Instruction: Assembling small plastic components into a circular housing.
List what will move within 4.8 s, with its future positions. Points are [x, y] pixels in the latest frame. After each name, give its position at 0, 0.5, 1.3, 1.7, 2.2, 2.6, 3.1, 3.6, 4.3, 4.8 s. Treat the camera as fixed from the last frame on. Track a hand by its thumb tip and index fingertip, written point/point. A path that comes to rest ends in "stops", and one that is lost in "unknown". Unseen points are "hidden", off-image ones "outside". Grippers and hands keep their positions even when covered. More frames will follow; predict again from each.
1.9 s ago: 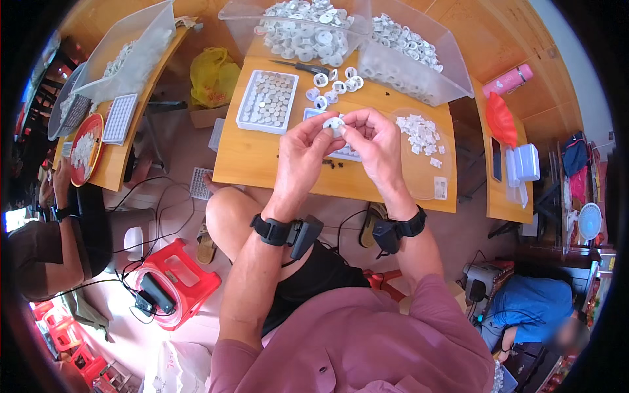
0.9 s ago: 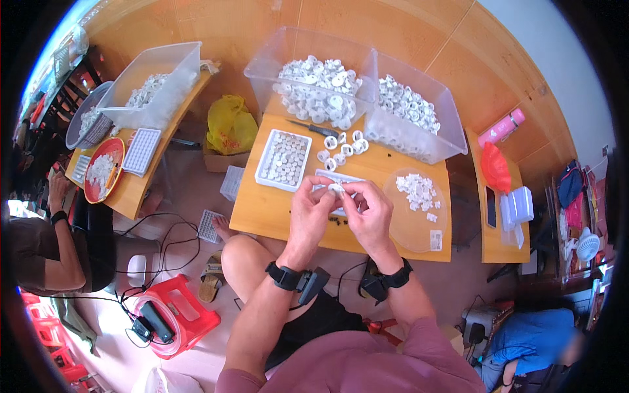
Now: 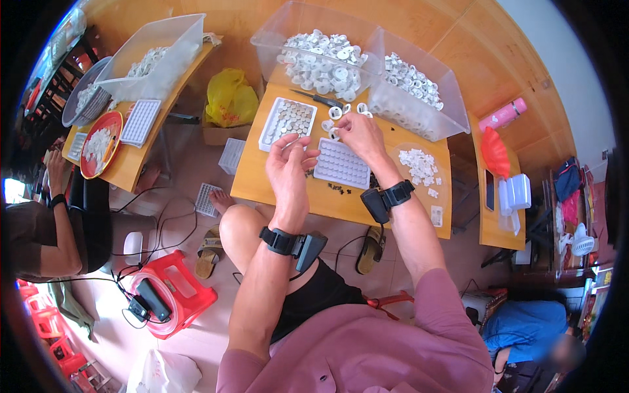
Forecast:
round white plastic housing: [334, 133] [335, 144] [305, 132] [300, 132] [302, 134] [287, 136] [276, 139] [283, 141] [279, 140] [263, 142]
empty white grid tray: [342, 163] [342, 163] [344, 163] [350, 154] [431, 169] [480, 198] [486, 235] [488, 230] [488, 213] [490, 223]
left hand: [300, 143]/[297, 136] [326, 145]/[327, 133] [293, 136]/[293, 125] [286, 136]/[287, 124] [286, 135]/[292, 122] [270, 136]/[281, 125] [263, 138]/[270, 129] [269, 141]/[275, 130] [273, 154]/[275, 138] [248, 145]/[255, 132]
right hand: [341, 130]/[341, 128] [347, 143]/[345, 141] [364, 187]/[364, 183] [376, 172]/[376, 170] [451, 190]/[449, 185] [484, 216]/[482, 211] [490, 244]/[493, 247] [475, 240]/[486, 237] [484, 220]/[493, 216] [392, 180]/[395, 175]

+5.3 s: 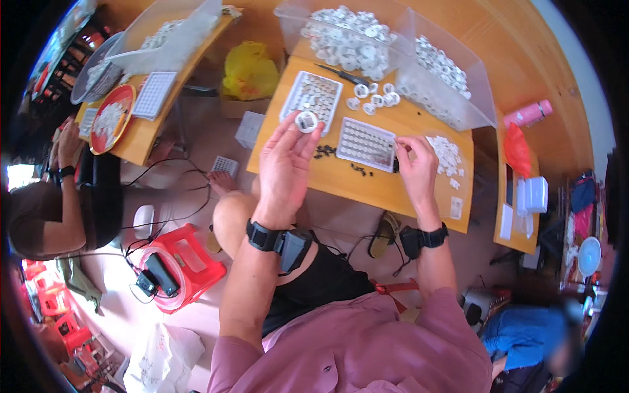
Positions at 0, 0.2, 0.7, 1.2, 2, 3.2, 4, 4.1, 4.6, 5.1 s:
round white plastic housing: [307, 122] [308, 123] [322, 129] [350, 137] [368, 141] hidden [360, 134] [360, 136] [366, 140] [344, 137]
left hand: [293, 126]/[299, 113] [297, 127]/[302, 115] [310, 132]/[316, 119] [338, 136]/[346, 127] [357, 139]/[364, 132] unknown
right hand: [401, 146]/[401, 143] [405, 145]/[404, 142] [397, 142]/[397, 140] [365, 142]/[368, 136] [376, 142]/[376, 136] [399, 140]/[399, 137] [370, 141]/[370, 136] [370, 139]/[371, 134] [370, 139]/[373, 130] [402, 286]/[415, 277]

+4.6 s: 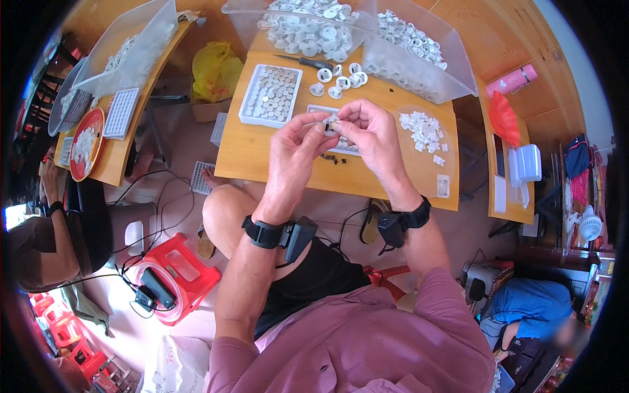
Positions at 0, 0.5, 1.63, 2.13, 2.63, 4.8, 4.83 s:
round white plastic housing: [331, 126] [306, 126] [283, 129] [298, 153] [303, 152] [307, 340] [307, 339]
red scalloped plastic bowl: [503, 119] [503, 119] [505, 118] [514, 119] hidden [143, 302] [142, 302]
left hand: [319, 124]/[325, 115] [307, 125]/[303, 116] [280, 129]/[281, 118] [301, 152]/[302, 146] [308, 148]/[310, 142] [308, 339]/[317, 337] [308, 338]/[317, 336]
right hand: [336, 124]/[339, 114] [385, 280]/[396, 271] [494, 126]/[507, 124] [510, 124]/[502, 119] unknown

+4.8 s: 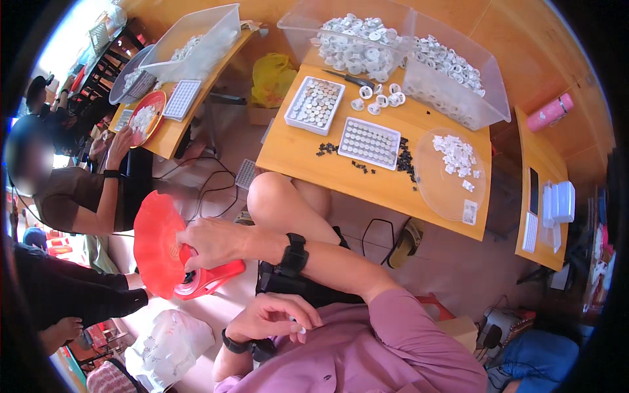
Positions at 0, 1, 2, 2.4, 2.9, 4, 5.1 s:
round white plastic housing: [299, 326] [240, 293] [235, 318] [222, 247] [360, 130] [342, 145] [367, 154]
red scalloped plastic bowl: [160, 244] [201, 259] [229, 307] [218, 293] stops
left hand: [300, 325]/[309, 326] [225, 280]/[234, 280] [226, 312]/[231, 316] [222, 241]/[224, 236] [345, 124]/[363, 117] [332, 142]/[341, 133] [356, 151]/[370, 142]
right hand: [193, 265]/[189, 249] [226, 260]/[231, 251] [234, 215]/[226, 207] [357, 144]/[356, 138] [403, 150]/[399, 145] [422, 154]/[423, 151] [452, 176]/[453, 169]

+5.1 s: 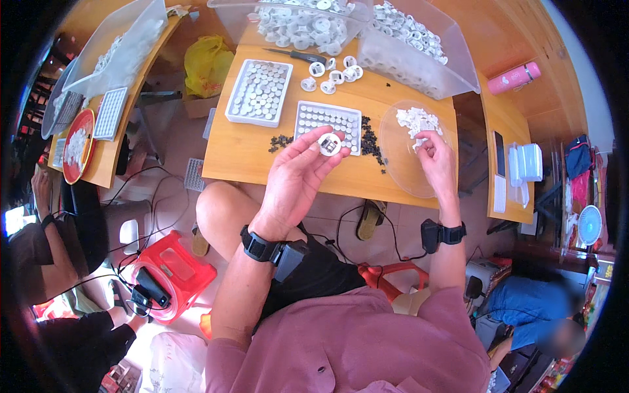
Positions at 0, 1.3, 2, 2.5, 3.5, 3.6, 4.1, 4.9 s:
round white plastic housing: [329, 144] [337, 144] [329, 149] [333, 151] [366, 119] [358, 122] [350, 131] [336, 148]
small white plastic cover: [420, 143] [341, 146] [334, 149] [338, 149] hidden hidden hidden hidden
left hand: [317, 143]/[331, 129] [327, 144]/[338, 130] [326, 146]/[333, 137] [332, 149]/[339, 137] [355, 135]/[364, 120] [350, 139]/[359, 125] [362, 138]/[363, 119] [329, 150]/[335, 137]
right hand: [419, 150]/[419, 142] [350, 146]/[349, 141] [343, 150]/[343, 142] [348, 148]/[343, 138] [382, 113]/[379, 105] [375, 117]/[372, 110] [375, 121]/[375, 114] [349, 147]/[346, 143]

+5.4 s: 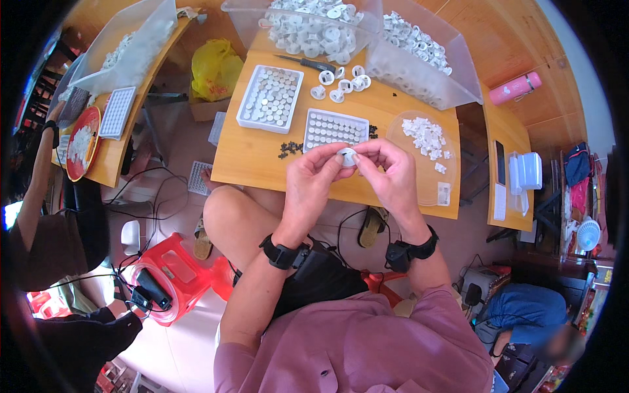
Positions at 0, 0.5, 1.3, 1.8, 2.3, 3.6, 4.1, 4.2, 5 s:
round white plastic housing: [347, 157] [352, 161] [343, 154] [350, 155] [350, 157] [342, 144] [320, 146] [319, 147] hidden
left hand: [341, 156]/[345, 145] [341, 160]/[348, 150] [337, 163]/[334, 147] [346, 161]/[346, 145] [343, 162]/[346, 145] [336, 154]/[330, 147] [316, 150]/[311, 143] [316, 152]/[311, 144] [178, 255]/[185, 255]
right hand: [357, 157]/[355, 152] [362, 161]/[364, 157] [353, 166]/[356, 158] [367, 152]/[364, 145] [361, 155]/[360, 149] [355, 143]/[357, 139] [333, 150]/[334, 147] [331, 150]/[333, 148] [340, 173]/[340, 169]

